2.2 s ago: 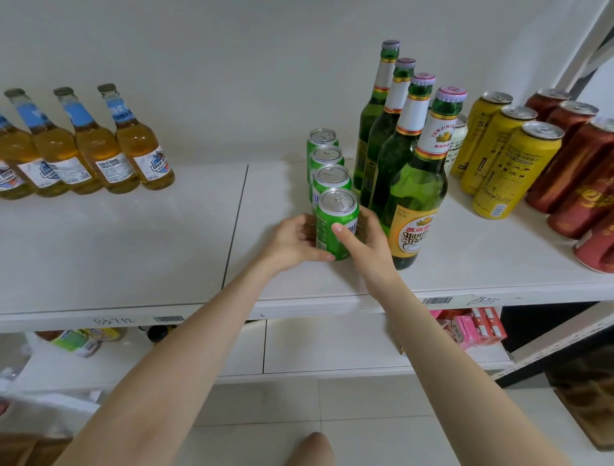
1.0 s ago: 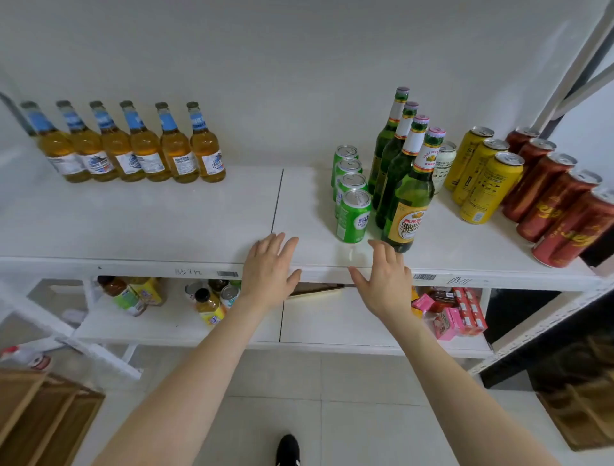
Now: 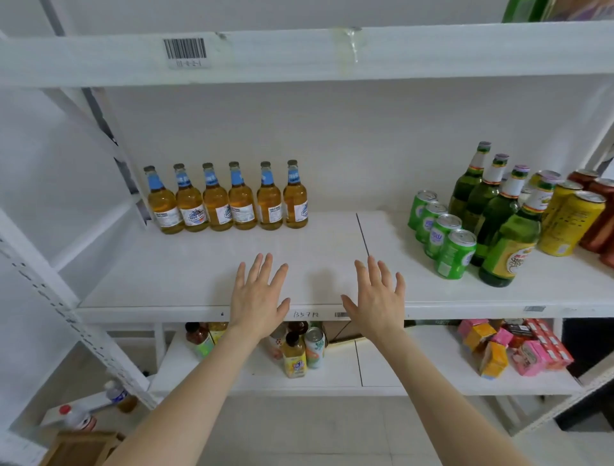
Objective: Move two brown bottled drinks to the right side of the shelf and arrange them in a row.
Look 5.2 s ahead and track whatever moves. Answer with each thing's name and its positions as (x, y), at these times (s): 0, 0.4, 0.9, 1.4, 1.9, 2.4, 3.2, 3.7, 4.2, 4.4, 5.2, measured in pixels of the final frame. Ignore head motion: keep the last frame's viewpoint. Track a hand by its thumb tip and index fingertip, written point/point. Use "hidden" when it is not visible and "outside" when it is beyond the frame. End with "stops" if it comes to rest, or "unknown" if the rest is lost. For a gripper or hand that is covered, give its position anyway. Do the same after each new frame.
amber beer bottle with blue neck label: (296, 199) (296, 199) (296, 199) (296, 198) (297, 200) (298, 215) (306, 232) (375, 239) (416, 224) (413, 214) (399, 204)
amber beer bottle with blue neck label: (270, 200) (270, 200) (270, 200) (272, 201) (275, 203) (265, 219) (250, 233) (315, 238) (367, 223) (368, 214) (365, 206)
left hand: (290, 293)/(284, 259) (269, 251)/(261, 224) (265, 227)/(256, 202) (279, 215)/(267, 203) (285, 216)/(269, 202) (276, 231)/(267, 216) (262, 249)/(255, 234) (328, 255)/(316, 237) (379, 241)/(364, 224) (379, 232)/(365, 215) (371, 225)/(361, 205)
right hand: (343, 292)/(361, 260) (312, 252)/(327, 225) (294, 220)/(312, 200) (292, 203)/(308, 195) (290, 206)/(300, 194) (293, 214)/(302, 209) (300, 231)/(313, 226) (366, 237)/(377, 230) (405, 224)/(413, 216) (400, 215)/(410, 208) (385, 208)/(403, 199)

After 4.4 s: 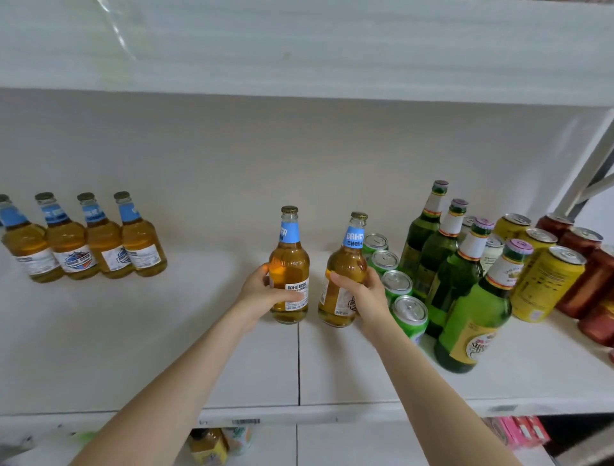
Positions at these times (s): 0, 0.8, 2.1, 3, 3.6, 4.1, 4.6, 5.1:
amber beer bottle with blue neck label: (345, 276) (339, 253) stops
amber beer bottle with blue neck label: (289, 272) (297, 253) (306, 247) stops
left hand: (304, 297)/(291, 270) (306, 276)/(296, 249) (307, 270)/(297, 249) (311, 268)/(297, 249) (292, 282)/(281, 265) (262, 331)/(257, 301) (198, 407)/(195, 357) (75, 398)/(85, 347)
right hand: (330, 276)/(348, 263) (323, 255)/(348, 243) (333, 262)/(349, 253) (334, 259)/(350, 249) (328, 281)/(349, 267) (318, 337)/(338, 303) (269, 407)/(291, 354) (148, 397)/(182, 348)

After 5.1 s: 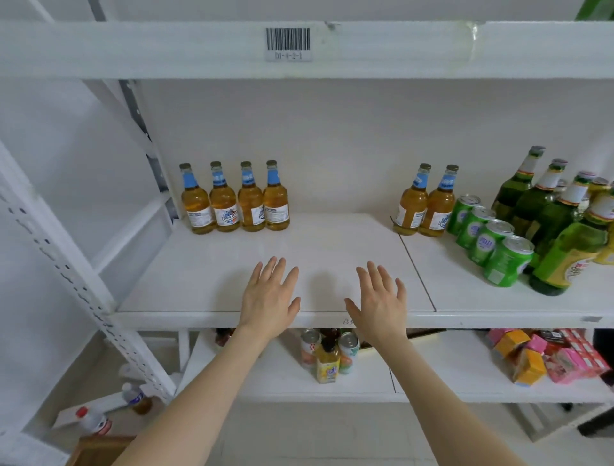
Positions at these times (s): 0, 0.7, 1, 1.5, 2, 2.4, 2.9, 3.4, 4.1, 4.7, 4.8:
amber beer bottle with blue neck label: (275, 200) (275, 200) (275, 200) (277, 200) (281, 202) (279, 213) (265, 232) (258, 239) (359, 260) (458, 249) (473, 247)
amber beer bottle with blue neck label: (250, 202) (250, 202) (250, 202) (254, 201) (260, 205) (254, 220) (216, 240) (200, 254) (284, 263) (388, 250) (406, 248)
left hand: (299, 293)/(294, 263) (237, 240)/(232, 216) (240, 229)/(233, 205) (264, 216)/(241, 200) (267, 217)/(252, 204) (262, 232)/(257, 216) (226, 249)/(226, 240) (211, 263)/(208, 253) (299, 276)/(291, 261) (402, 263)/(389, 249) (422, 261)/(404, 248)
right hand: (345, 294)/(360, 265) (277, 241)/(293, 221) (269, 229)/(288, 209) (271, 207)/(289, 196) (274, 209)/(281, 196) (274, 219)/(280, 207) (259, 230)/(270, 232) (252, 234)/(267, 236) (352, 251)/(359, 253) (450, 244)/(454, 243) (464, 241)/(466, 240)

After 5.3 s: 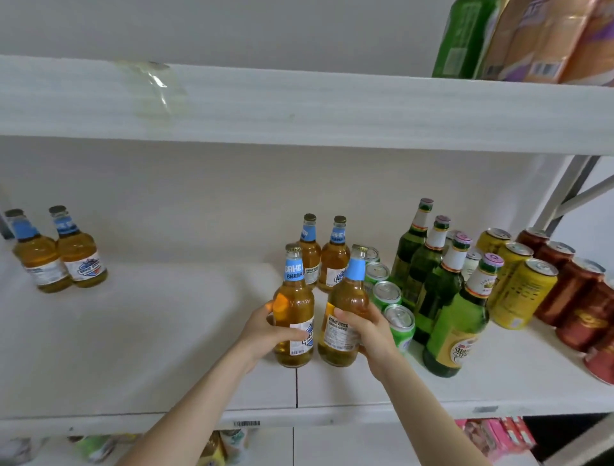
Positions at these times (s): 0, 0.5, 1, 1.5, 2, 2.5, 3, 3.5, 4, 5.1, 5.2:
amber beer bottle with blue neck label: (346, 313) (341, 285) (338, 286) (339, 287) (339, 283) stops
amber beer bottle with blue neck label: (294, 313) (298, 286) (303, 285) (303, 285) (303, 281) (308, 277) stops
left hand: (310, 334)/(298, 308) (312, 307)/(299, 277) (313, 307)/(303, 277) (306, 317)/(291, 289) (304, 310)/(291, 286) (309, 306)/(297, 283) (309, 303)/(297, 281) (273, 318)/(266, 296) (223, 381)/(219, 346) outside outside
right hand: (333, 313)/(345, 298) (327, 290)/(343, 277) (323, 297)/(341, 277) (327, 307)/(352, 287) (330, 300)/(350, 285) (332, 296)/(348, 279) (332, 295)/(349, 280) (323, 330)/(349, 306) (292, 383)/(319, 343) (21, 388)/(63, 337) (17, 377)/(56, 328)

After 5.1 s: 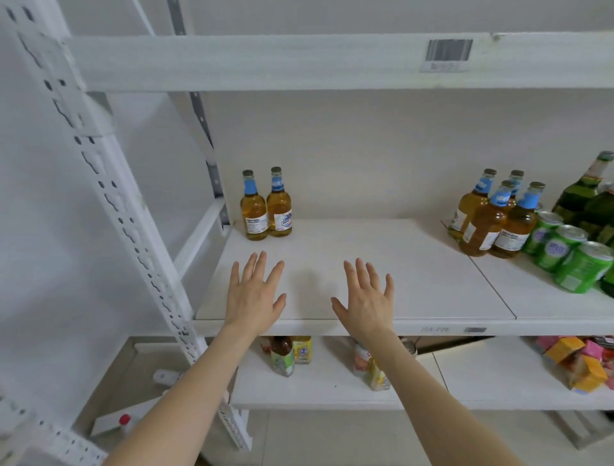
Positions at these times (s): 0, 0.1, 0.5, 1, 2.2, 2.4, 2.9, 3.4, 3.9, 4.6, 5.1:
amber beer bottle with blue neck label: (279, 207) (279, 207) (279, 207) (279, 207) (295, 224) (306, 233) (324, 246) (361, 287) (488, 321) (609, 286) (556, 253)
amber beer bottle with blue neck label: (253, 210) (253, 210) (253, 210) (253, 210) (254, 229) (254, 241) (262, 260) (281, 300) (392, 324) (521, 283) (501, 253)
left hand: (286, 289)/(280, 258) (277, 283)/(270, 253) (258, 253)/(248, 229) (259, 234)/(241, 212) (272, 241)/(259, 226) (272, 253)/(260, 242) (279, 277)/(265, 259) (302, 325)/(285, 298) (420, 360)/(391, 325) (552, 312)/(510, 282) (522, 278)/(491, 250)
right hand: (332, 294)/(349, 260) (320, 288)/(336, 254) (296, 251)/(308, 222) (285, 226)/(299, 204) (288, 229)/(297, 221) (299, 234)/(307, 232) (318, 243)/(324, 244) (352, 287)/(361, 281) (478, 322)/(480, 310) (594, 288)/(599, 273) (540, 264)/(552, 246)

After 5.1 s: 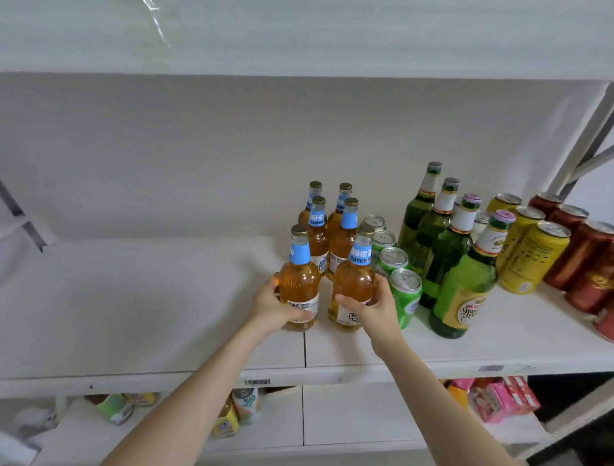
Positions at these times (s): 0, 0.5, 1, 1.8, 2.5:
amber beer bottle with blue neck label: (353, 284) (351, 276) (349, 275) (351, 268) (351, 268)
amber beer bottle with blue neck label: (299, 284) (308, 277) (309, 276) (315, 268) (315, 266)
left hand: (316, 315)/(295, 279) (324, 306)/(306, 270) (317, 305)/(302, 274) (319, 292)/(300, 268) (321, 289)/(301, 266)
right hand: (335, 298)/(359, 275) (333, 291)/(357, 267) (337, 296)/(359, 274) (340, 283)/(362, 269) (340, 283)/(361, 269)

